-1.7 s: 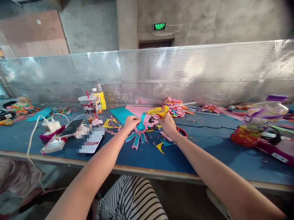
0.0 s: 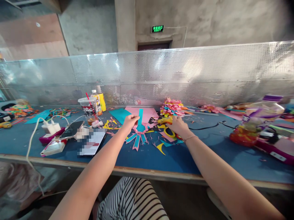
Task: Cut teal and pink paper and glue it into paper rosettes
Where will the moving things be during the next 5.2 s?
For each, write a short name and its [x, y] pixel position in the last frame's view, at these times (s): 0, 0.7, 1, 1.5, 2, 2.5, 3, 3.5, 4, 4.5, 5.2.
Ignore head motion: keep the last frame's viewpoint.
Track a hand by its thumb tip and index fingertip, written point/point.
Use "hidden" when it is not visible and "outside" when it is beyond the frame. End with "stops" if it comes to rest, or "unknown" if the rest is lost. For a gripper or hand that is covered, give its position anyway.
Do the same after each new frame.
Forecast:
yellow hot glue gun: [167, 120] [172, 123] [172, 123] [172, 123] [172, 123] [172, 123] [172, 123] [172, 123] [168, 122] [168, 122] [163, 109]
small teal paper strip: [141, 116] [145, 116] [144, 117] [148, 118] [148, 119] [149, 120] [151, 119] [150, 120] [144, 116] [145, 119] [146, 121]
left hand: [141, 117]/[139, 118] [146, 118]/[143, 118] [146, 119]/[143, 119] [147, 120]/[146, 120] [147, 122]/[147, 121] [147, 122]/[148, 122] [150, 122]/[147, 123] [150, 123]/[147, 123] [143, 119]/[141, 120] [144, 122]/[142, 123] [145, 123]/[142, 124]
right hand: [165, 123]/[169, 118] [147, 125]/[143, 125] [146, 125]/[143, 126] [147, 122]/[150, 123] [148, 121]/[153, 122] [148, 120]/[151, 122] [151, 119]/[153, 120] [152, 118]/[154, 120] [166, 122]/[170, 119] [164, 124]/[170, 123] [164, 116]/[167, 110]

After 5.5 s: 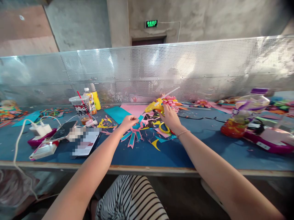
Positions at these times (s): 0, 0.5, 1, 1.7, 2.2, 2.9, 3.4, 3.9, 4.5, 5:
yellow hot glue gun: [156, 106] [156, 107] [157, 110] [169, 118] stops
small teal paper strip: [141, 118] [140, 118] [139, 116] [137, 114] [144, 116] [156, 111] [150, 112] [147, 109] [146, 109] hidden
pink and teal paper rosette: [135, 131] [135, 131] [135, 131] [135, 131] [135, 130] [136, 123] [137, 118] [139, 120] stops
left hand: [140, 120]/[138, 121] [140, 120]/[137, 121] [138, 118]/[136, 120] [136, 117]/[135, 118] [141, 121]/[138, 119] [134, 117]/[132, 116] [134, 113]/[129, 109] [137, 114]/[133, 110] [138, 115]/[133, 113] [138, 114]/[133, 112]
right hand: [160, 112]/[161, 106] [159, 112]/[160, 107] [160, 115]/[162, 109] [150, 122]/[148, 118] [145, 116]/[146, 119] [155, 112]/[157, 113] [150, 114]/[151, 113] [146, 117]/[145, 115] [146, 117]/[147, 114] [149, 115]/[148, 112]

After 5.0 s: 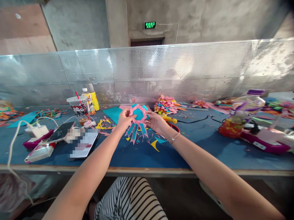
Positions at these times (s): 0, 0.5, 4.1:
pink and teal paper rosette: [138, 120] [138, 121] [130, 131]
large teal paper sheet: [113, 113] [113, 113] [119, 115]
scissors with red and yellow handles: [173, 127] [173, 127] [165, 117]
left hand: [136, 115]/[132, 113] [137, 115]/[133, 111] [121, 119]/[117, 116]
right hand: [148, 115]/[147, 112] [148, 116]/[148, 112] [162, 117]/[169, 113]

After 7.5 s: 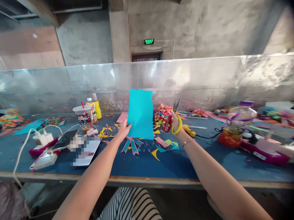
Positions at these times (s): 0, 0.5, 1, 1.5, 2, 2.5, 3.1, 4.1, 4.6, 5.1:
large teal paper sheet: [141, 114] [118, 102] [119, 102] [120, 101] [121, 101] [121, 102] [126, 101] [130, 108] [129, 105] [132, 107]
scissors with red and yellow handles: [174, 119] [159, 129] [157, 131] [156, 130] stops
left hand: [133, 125]/[132, 121] [122, 119]/[121, 118] [123, 119]/[122, 119] [125, 119]/[124, 119] [125, 119]/[124, 117] [123, 118]/[122, 121] [125, 118]/[124, 119] [127, 119]/[127, 117] stops
right hand: [172, 112]/[169, 120] [152, 127]/[155, 127] [149, 128]/[153, 130] [149, 127]/[153, 131] [149, 127]/[150, 130] [147, 127]/[150, 132] [149, 124]/[150, 133] stops

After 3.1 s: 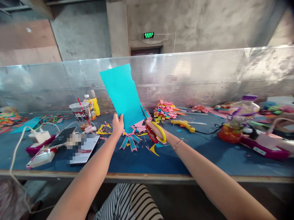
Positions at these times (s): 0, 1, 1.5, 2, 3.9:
large teal paper sheet: [124, 97] [128, 104] [127, 101] [130, 103] [138, 107]
left hand: [123, 114]/[121, 115] [125, 116]/[125, 114] [125, 115]/[125, 114] [126, 116]/[126, 115] [133, 118]/[132, 116]

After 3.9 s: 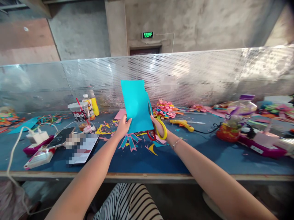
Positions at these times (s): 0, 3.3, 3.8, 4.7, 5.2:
large teal paper sheet: [137, 106] [147, 115] [149, 114] [150, 115] hidden
scissors with red and yellow handles: [155, 123] hidden hidden [166, 120] [166, 119]
left hand: [132, 118]/[131, 116] [139, 124]/[136, 125] stops

